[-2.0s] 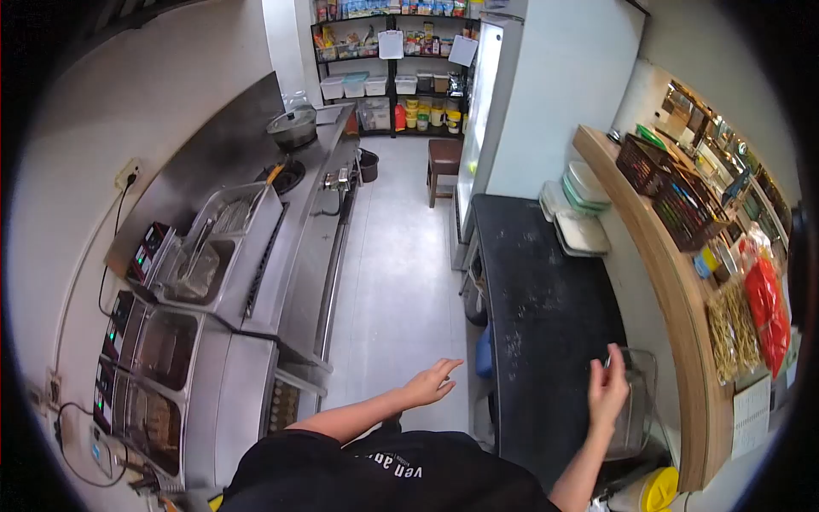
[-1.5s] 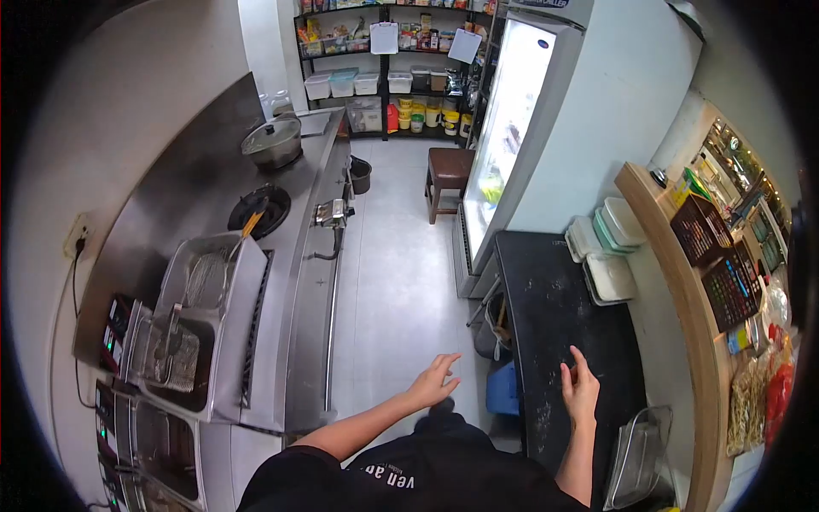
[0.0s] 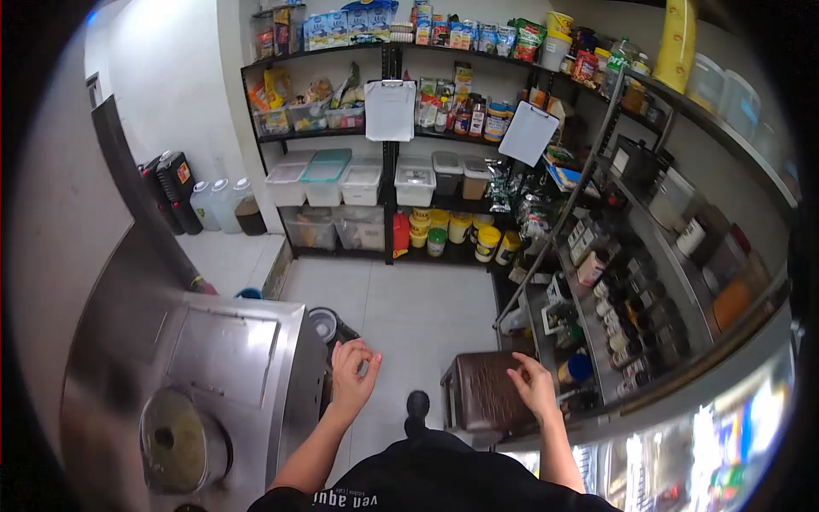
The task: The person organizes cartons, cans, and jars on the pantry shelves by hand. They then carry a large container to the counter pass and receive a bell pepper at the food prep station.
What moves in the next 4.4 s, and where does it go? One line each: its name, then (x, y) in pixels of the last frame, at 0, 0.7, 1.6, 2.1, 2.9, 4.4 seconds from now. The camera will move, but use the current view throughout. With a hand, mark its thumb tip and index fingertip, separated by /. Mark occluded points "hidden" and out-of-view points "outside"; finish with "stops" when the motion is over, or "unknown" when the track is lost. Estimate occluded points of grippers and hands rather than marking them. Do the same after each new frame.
small sauce bottle with white cap: hidden hidden (499, 93) (499, 93) (499, 93) (499, 114)
left hand: (379, 358)/(370, 360) (367, 195)/(357, 185) (467, 104)/(469, 94) (478, 106)/(479, 99) (478, 110)/(478, 101) (508, 109)/(511, 102)
right hand: (509, 375)/(514, 357) (460, 167)/(460, 157) (492, 105)/(496, 99) (492, 121)/(497, 112) (490, 116)/(489, 102) (504, 128)/(516, 120)

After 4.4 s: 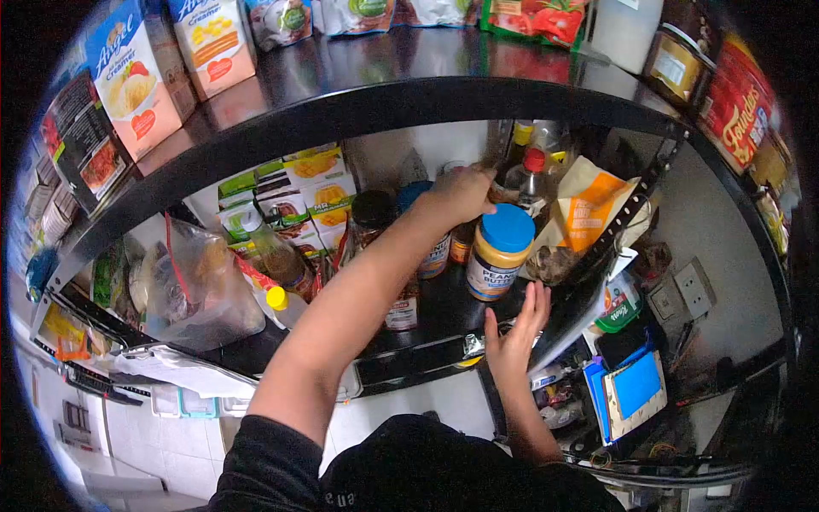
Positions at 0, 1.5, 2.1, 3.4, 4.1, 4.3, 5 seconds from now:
peanut butter jar with blue lid: (499, 252) (522, 285) (541, 294) (550, 314) (552, 318) (550, 317) (547, 315)
small sauce bottle with white cap: (465, 233) (453, 189) stops
black clipboard with white sheet: (582, 311) (617, 361) stops
left hand: (490, 205)/(495, 167) (428, 221)/(411, 182) (398, 288)/(391, 251) (411, 284)/(379, 223) (413, 292)/(385, 231) (410, 299)/(384, 240) (410, 316)/(380, 254)
right hand: (493, 312)/(533, 283) (498, 290)/(565, 273) (519, 305)/(580, 281) (526, 327)/(583, 286) (529, 331)/(583, 285) (531, 329)/(577, 288) (535, 331)/(574, 285)

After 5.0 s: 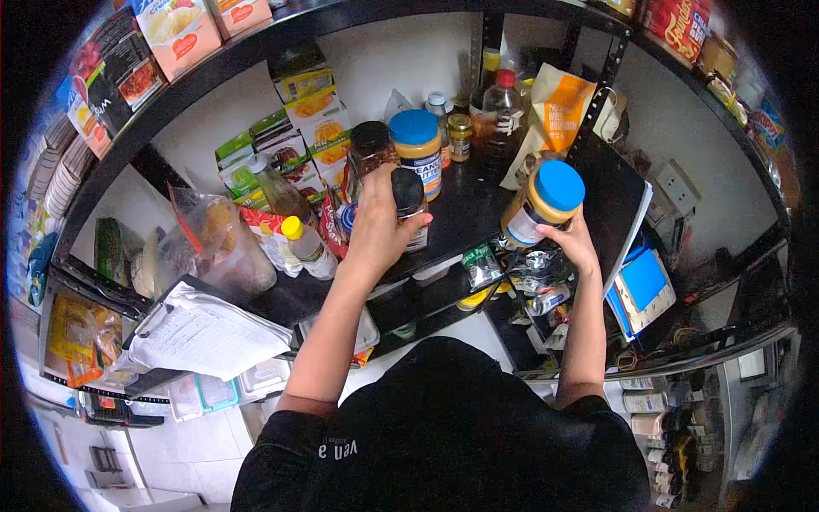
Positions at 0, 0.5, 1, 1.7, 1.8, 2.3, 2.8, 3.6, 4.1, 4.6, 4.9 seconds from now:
peanut butter jar with blue lid: (543, 204) (546, 204) (547, 204) (524, 189) (503, 183) (452, 176) stops
red pepper flakes jar with black lid: (409, 210) (412, 209) (411, 208) (411, 200) (409, 199) (409, 190) (386, 172) stops
small glass jar with gold lid: (458, 137) (458, 137) (458, 137) (458, 137) (458, 137) (458, 137) (458, 137) (458, 137) (462, 126) (479, 139) (491, 132)
large plastic bottle with red cap: (500, 120) (500, 120) (500, 120) (500, 120) (500, 120) (500, 120) (515, 110) stops
left hand: (427, 217)/(394, 165) (424, 217)/(395, 163) (426, 218)/(391, 163) (428, 213)/(391, 159) (428, 208)/(389, 156) (425, 197)/(385, 146) (416, 185)/(393, 135) (442, 184)/(450, 150) stops
right hand: (536, 227)/(561, 185) (538, 231)/(564, 185) (539, 230)/(561, 187) (519, 212)/(540, 170) (498, 207)/(523, 160) (513, 129)/(529, 119) (494, 127)/(529, 113) (487, 135)/(485, 125) (458, 130)/(459, 113) (479, 150)/(494, 122) (504, 144)/(516, 121)

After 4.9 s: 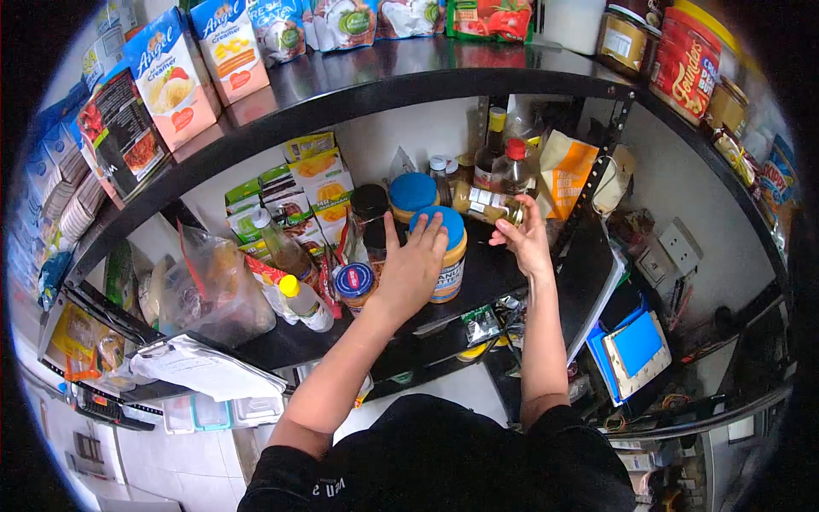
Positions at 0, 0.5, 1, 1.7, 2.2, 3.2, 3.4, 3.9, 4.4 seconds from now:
peanut butter jar with blue lid: (443, 255) (443, 255) (443, 255) (443, 255) (448, 227) (467, 214) stops
red pepper flakes jar with black lid: (379, 241) (379, 241) (379, 241) (379, 241) (379, 241) (379, 241) (386, 266) (391, 260) (432, 264)
red pepper flakes jar with black lid: (369, 206) (369, 206) (369, 206) (369, 206) (369, 206) (369, 206) (369, 206) (369, 206) (375, 228)
small glass jar with gold lid: (489, 205) (489, 208) (467, 195) (460, 190) hidden hidden hidden hidden hidden
left hand: (435, 260)/(439, 228) (436, 260)/(439, 229) (436, 258)/(439, 227) (437, 257)/(439, 229) (461, 256)/(456, 219) (422, 374)/(422, 350) (423, 376)/(421, 352) (410, 365)/(406, 342) (351, 217)/(336, 187)
right hand: (499, 220)/(514, 194) (511, 196)/(517, 193) (458, 206)/(472, 179) (461, 205)/(466, 179) (451, 261)/(461, 213) (409, 286)/(446, 241) (377, 307)/(419, 259) (380, 296)/(411, 256) (416, 299)/(455, 263)

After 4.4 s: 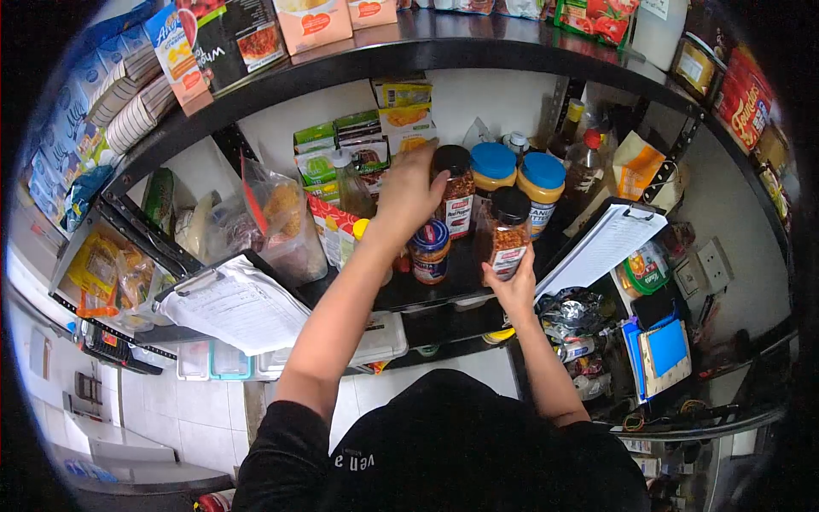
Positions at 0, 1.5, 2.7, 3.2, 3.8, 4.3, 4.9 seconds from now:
red pepper flakes jar with black lid: (508, 233) (499, 222) (467, 226) (474, 224) (479, 223) (479, 222) (471, 223)
red pepper flakes jar with black lid: (453, 191) (458, 192) (447, 172) stops
left hand: (445, 173)/(433, 141) (460, 182)/(455, 144) (449, 301)/(418, 268) (448, 297)/(425, 259) (439, 306)/(411, 269) (444, 276)/(404, 244) (447, 304)/(418, 264)
right hand: (485, 265)/(525, 236) (477, 258)/(518, 225) (466, 279)/(491, 242) (469, 271)/(488, 247) (474, 269)/(492, 246) (472, 269)/(492, 248) (468, 273)/(492, 242)

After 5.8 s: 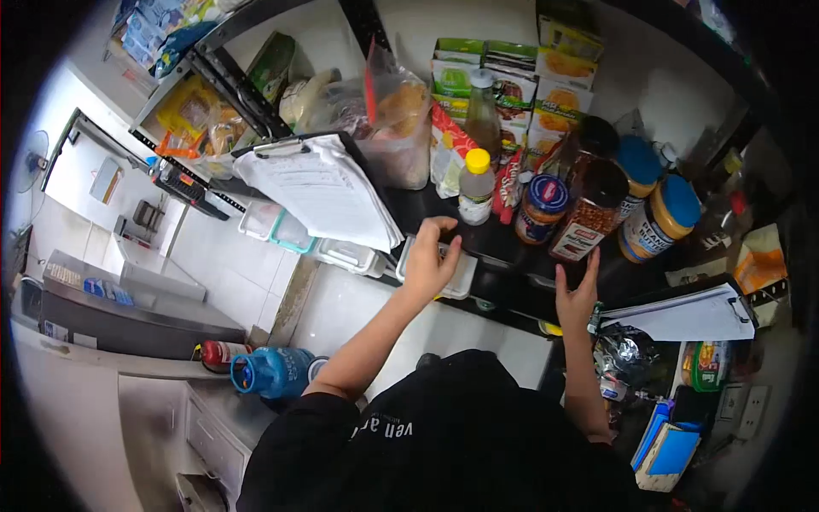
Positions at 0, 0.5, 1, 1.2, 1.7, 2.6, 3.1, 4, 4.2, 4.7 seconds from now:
black clipboard with thick stack of papers: (320, 191) (300, 192) (306, 187) (304, 184) (340, 191) stops
left hand: (456, 239)/(451, 224) (391, 254)/(344, 213) (348, 281)/(330, 239) (345, 275)/(325, 233) (363, 346)/(340, 290) (366, 509)/(373, 493) (366, 487)/(370, 458) unknown
right hand: (561, 267)/(597, 247) (497, 318)/(528, 301) (421, 359)/(437, 345) (423, 392)/(439, 381) (424, 494)/(437, 489) outside outside unknown

